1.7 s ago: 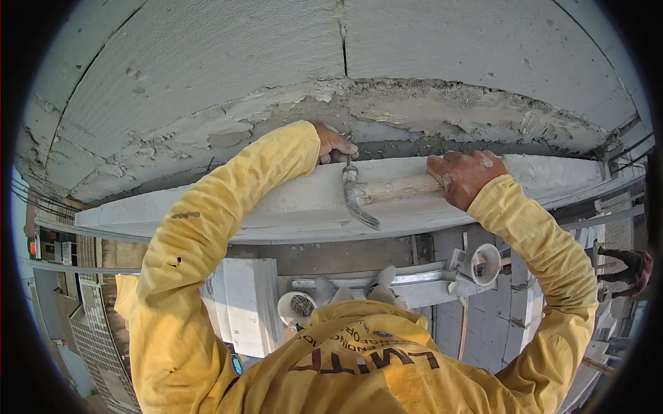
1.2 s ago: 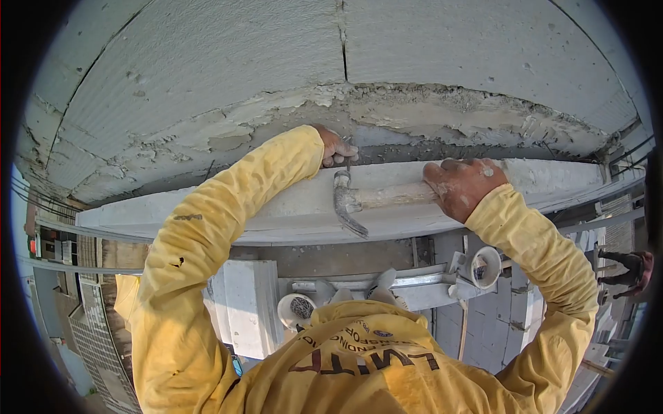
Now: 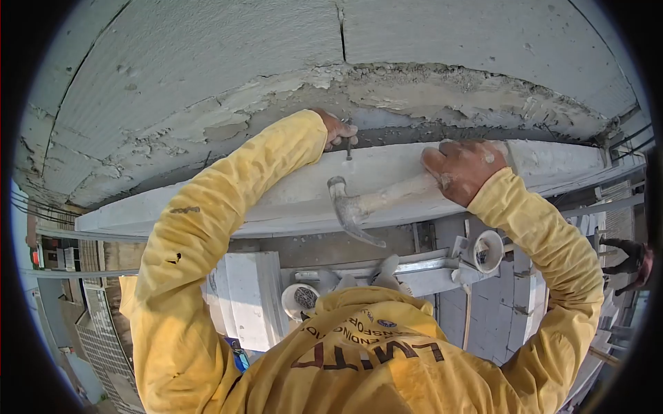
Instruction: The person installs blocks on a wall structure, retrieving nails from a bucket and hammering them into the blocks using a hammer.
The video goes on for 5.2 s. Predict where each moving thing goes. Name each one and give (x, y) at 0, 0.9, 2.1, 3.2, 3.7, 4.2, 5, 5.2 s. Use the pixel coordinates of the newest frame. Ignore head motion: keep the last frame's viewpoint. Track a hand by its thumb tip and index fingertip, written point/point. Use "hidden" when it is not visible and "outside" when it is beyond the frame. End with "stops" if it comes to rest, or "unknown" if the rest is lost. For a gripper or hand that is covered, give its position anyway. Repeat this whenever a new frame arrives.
claw hammer with wooden handle: (383, 198) (383, 275) (397, 183) (493, 163) (422, 221) (319, 279) (344, 284) (357, 286)
long steel nail: (349, 149) (350, 148) (350, 135) (350, 139) (350, 139) hidden hidden hidden
left hand: (360, 132)/(352, 145) (358, 130)/(351, 139) (352, 123)/(343, 136) (410, 192)/(418, 211) (373, 236)/(399, 258) (295, 293)/(302, 295) (312, 297)/(310, 298) (310, 293)/(309, 295)
right hand: (441, 186)/(430, 171) (439, 197)/(429, 186) (465, 178)/(459, 161) (446, 204)/(445, 206) (381, 269)/(389, 263) (321, 301)/(324, 291) (343, 297)/(348, 297) (356, 302)/(360, 302)

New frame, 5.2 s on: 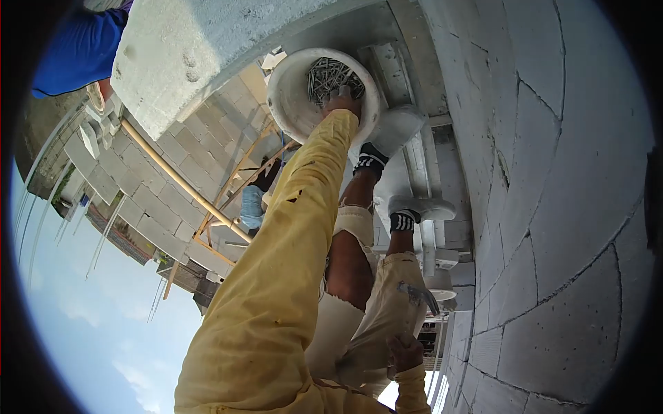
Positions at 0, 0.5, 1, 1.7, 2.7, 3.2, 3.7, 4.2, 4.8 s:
claw hammer with wooden handle: (418, 308) (417, 304) (422, 297) (425, 292) (425, 289) hidden hidden hidden (446, 299)
handful of steel nails: hidden hidden hidden hidden hidden hidden (312, 85) (318, 137) (346, 215)
left hand: (352, 98)/(346, 92) (348, 98)/(338, 88) (323, 127)/(322, 135) (328, 112)/(330, 123) (341, 76)/(334, 59) (331, 74)/(329, 63) (329, 80)/(320, 73) (316, 134)/(307, 132) (342, 196)/(349, 205)
right hand: (389, 338)/(391, 341) (389, 333)/(391, 333) (395, 329)/(395, 331) (401, 323)/(404, 329) (405, 319)/(408, 327) unknown

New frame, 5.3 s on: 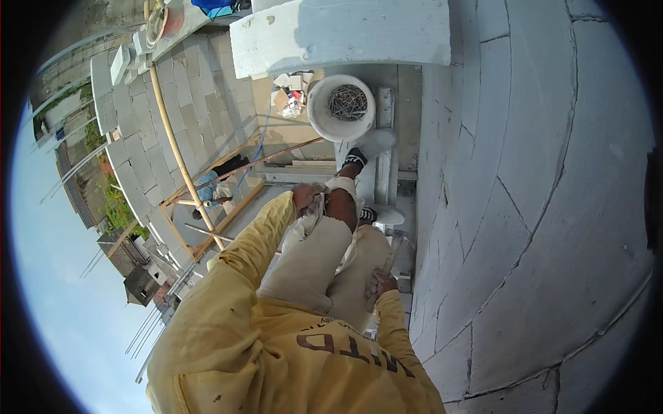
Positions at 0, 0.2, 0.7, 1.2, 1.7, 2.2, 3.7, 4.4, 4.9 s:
claw hammer with wooden handle: (391, 256) (392, 258) (382, 226) (348, 194) (469, 339) (439, 385) outside outside outside
handful of steel nails: (320, 203) (325, 209) (327, 296) (216, 282) (294, 358) (370, 394) outside hidden hidden
left hand: (323, 185)/(329, 192) (327, 191)/(340, 210) (338, 292)/(330, 297) (222, 269)/(235, 281) (313, 359)/(335, 353) (400, 397)/(362, 394) outside outside outside
right hand: (374, 270)/(374, 266) (372, 272)/(371, 268) (359, 245)/(354, 242) (318, 236)/(324, 235) (391, 378)/(400, 338) (382, 406)/(391, 382) outside outside outside

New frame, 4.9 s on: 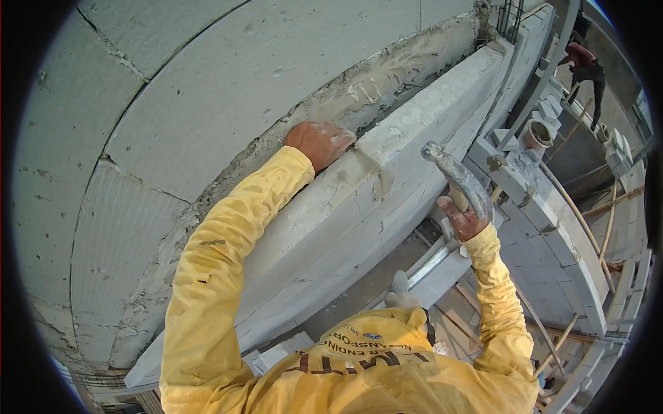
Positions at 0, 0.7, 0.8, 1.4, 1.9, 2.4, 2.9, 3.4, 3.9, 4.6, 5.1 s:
claw hammer with wooden handle: (458, 195) (398, 144) (397, 144) (397, 139) (402, 155) (429, 161) (404, 152) (416, 141) (393, 143) (404, 148) (439, 116)
right hand: (439, 208)/(449, 197) (430, 126)/(417, 111) (431, 126)/(417, 112) (425, 116)/(414, 108) (425, 117)/(410, 110) (423, 117)/(409, 108) (424, 119)/(411, 109) (433, 116)/(422, 105) (423, 116)/(408, 107) (427, 120)/(412, 110) (454, 117)/(456, 107)

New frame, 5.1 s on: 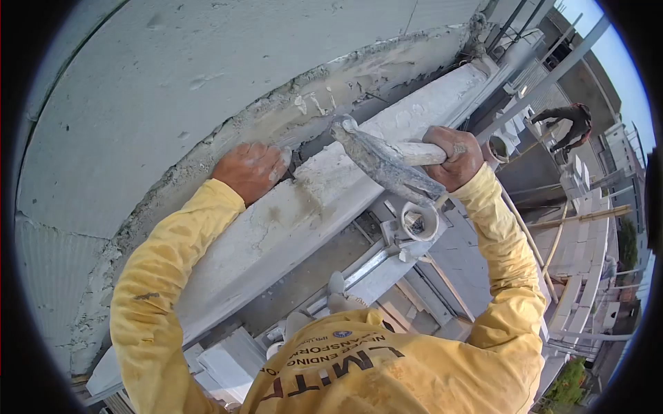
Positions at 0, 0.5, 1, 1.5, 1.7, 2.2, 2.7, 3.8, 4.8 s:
claw hammer with wooden handle: (406, 155) (434, 279) (323, 324) (239, 349) (212, 357) (166, 359) (176, 372) (187, 373) (151, 377)
handful of steel nails: hidden hidden hidden (218, 363) (200, 372) (190, 386) (188, 385) (231, 402) (151, 392)
left hand: (268, 168)/(281, 156) (269, 172)/(279, 160) (262, 352)/(285, 326) (220, 367)/(232, 354) (204, 376)/(214, 368) (163, 376)/(178, 364) (171, 380)/(169, 368) (225, 400)/(230, 393) (152, 392)/(155, 385)
right hand: (425, 159)/(430, 149) (414, 290)/(421, 277) (286, 356)/(287, 334) (223, 369)/(229, 362) (211, 377)/(218, 368) (188, 387)/(191, 381) (191, 388)/(186, 377) (207, 390)/(208, 386) (169, 398)/(171, 391)

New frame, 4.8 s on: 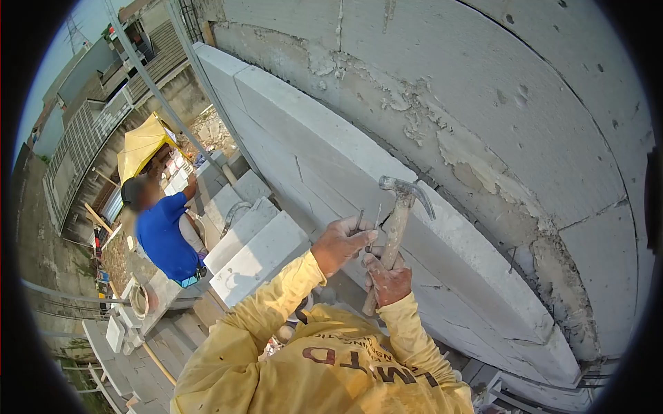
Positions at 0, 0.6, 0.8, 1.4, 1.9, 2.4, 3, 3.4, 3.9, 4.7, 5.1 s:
claw hammer with wooden handle: (395, 233) (402, 265) (402, 257) (375, 201) (368, 158) (360, 145) (360, 141) (344, 143) (361, 139) stops
long steel nail: (378, 216) (349, 118) (342, 120) (354, 118) (351, 125) (347, 125) (349, 124) (349, 124) (352, 126) stops
left hand: (374, 233)/(374, 233) (354, 120)/(342, 112) (350, 119)/(341, 105) (359, 119)/(350, 120) (361, 122)/(357, 124) (362, 124)/(350, 122) (363, 122)/(355, 124) (366, 121)/(357, 124) (365, 123)/(359, 126) (366, 127)/(358, 130) (368, 121)/(362, 124)
right hand: (368, 259)/(371, 257) (385, 297)/(390, 291) (392, 286)/(400, 278) (402, 232)/(413, 212) (400, 182)/(405, 162) (397, 162)/(396, 144) (397, 158)/(397, 145) (389, 157)/(385, 147) (390, 158)/(387, 148) (401, 158)/(399, 145) (403, 151)/(402, 140)

